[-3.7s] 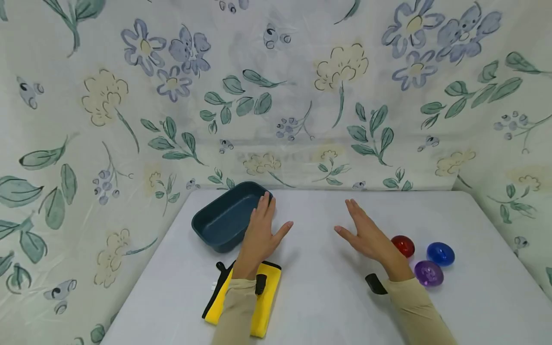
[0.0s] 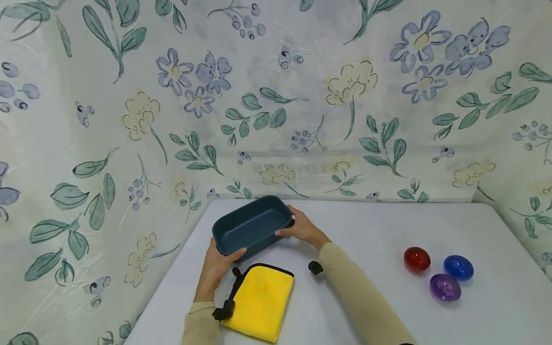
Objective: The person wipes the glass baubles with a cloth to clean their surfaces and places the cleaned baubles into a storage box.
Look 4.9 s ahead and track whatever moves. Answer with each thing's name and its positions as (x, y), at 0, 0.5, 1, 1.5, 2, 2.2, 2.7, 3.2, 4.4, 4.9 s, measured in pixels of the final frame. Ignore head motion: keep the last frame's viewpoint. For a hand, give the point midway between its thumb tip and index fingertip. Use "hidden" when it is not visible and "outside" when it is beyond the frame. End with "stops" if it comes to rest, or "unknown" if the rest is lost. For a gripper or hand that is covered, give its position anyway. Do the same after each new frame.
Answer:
dark teal storage box: (253, 227) (259, 225) (271, 222) (287, 220) (302, 221) (307, 221) (315, 221) (323, 221) (329, 221) (329, 222)
left hand: (218, 240) (227, 235) (237, 232) (251, 229) (264, 227) (269, 226) (275, 225) (282, 223) stops
right hand: (268, 217) (274, 217) (286, 218) (301, 219) (315, 221) (320, 222) (329, 224) (335, 226) (343, 227) (343, 229)

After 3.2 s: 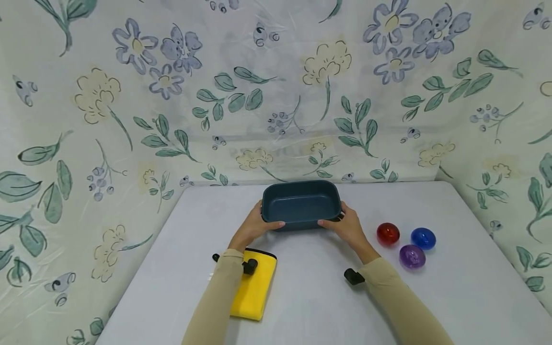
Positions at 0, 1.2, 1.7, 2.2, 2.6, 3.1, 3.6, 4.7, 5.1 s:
left hand: (261, 209) (266, 208) (264, 210) (265, 210) (265, 210) (265, 210) (265, 210) (265, 209) (245, 210)
right hand: (313, 209) (320, 209) (320, 211) (334, 212) (362, 211) (407, 214) (412, 229) (407, 234) (407, 234)

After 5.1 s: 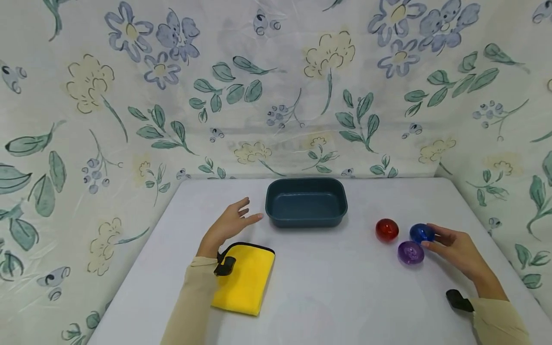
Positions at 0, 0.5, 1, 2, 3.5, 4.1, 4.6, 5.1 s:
yellow cloth with black trim: (242, 279) (242, 279) (242, 279) (241, 280) (267, 229) (286, 216) (293, 215) (294, 219)
blue glass bauble: (422, 233) (422, 233) (422, 233) (423, 234) (401, 207) (360, 200) (331, 201) (311, 210)
left hand: (242, 205) (212, 224) (210, 244) (217, 263) (242, 219) (261, 205) (270, 205) (273, 208)
right hand: (406, 233) (406, 233) (406, 232) (406, 233) (391, 206) (349, 197) (321, 200) (301, 209)

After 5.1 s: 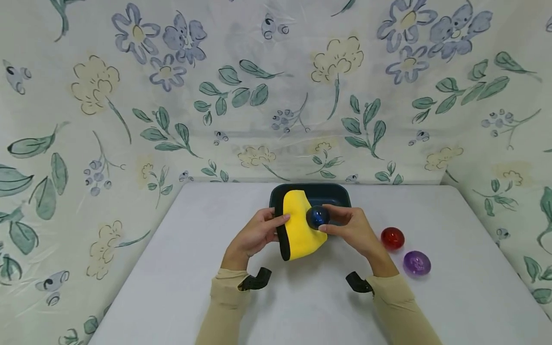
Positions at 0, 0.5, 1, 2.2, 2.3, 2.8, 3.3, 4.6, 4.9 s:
left hand: (277, 214) (282, 219) (286, 223) (282, 223) (281, 222) (279, 218) (282, 215) (286, 223) (286, 223)

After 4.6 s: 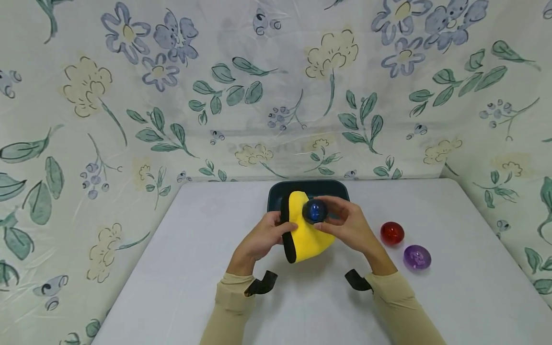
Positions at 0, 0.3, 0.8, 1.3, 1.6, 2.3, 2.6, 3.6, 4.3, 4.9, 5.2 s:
yellow cloth with black trim: (304, 229) (302, 228) (301, 228) (297, 225) (294, 223) (298, 225) (301, 228) (298, 231) stops
blue glass bauble: (314, 211) (316, 211) (318, 213) (319, 219) (317, 222) (313, 225) (312, 221) (317, 220) (318, 225) (315, 228) (313, 228)
left hand: (284, 221) (283, 221) (282, 219) (278, 215) (275, 214) (280, 216) (282, 217) (278, 219) stops
right hand: (302, 212) (303, 211) (305, 213) (302, 219) (301, 222) (298, 225) (299, 220) (303, 218) (301, 225) stops

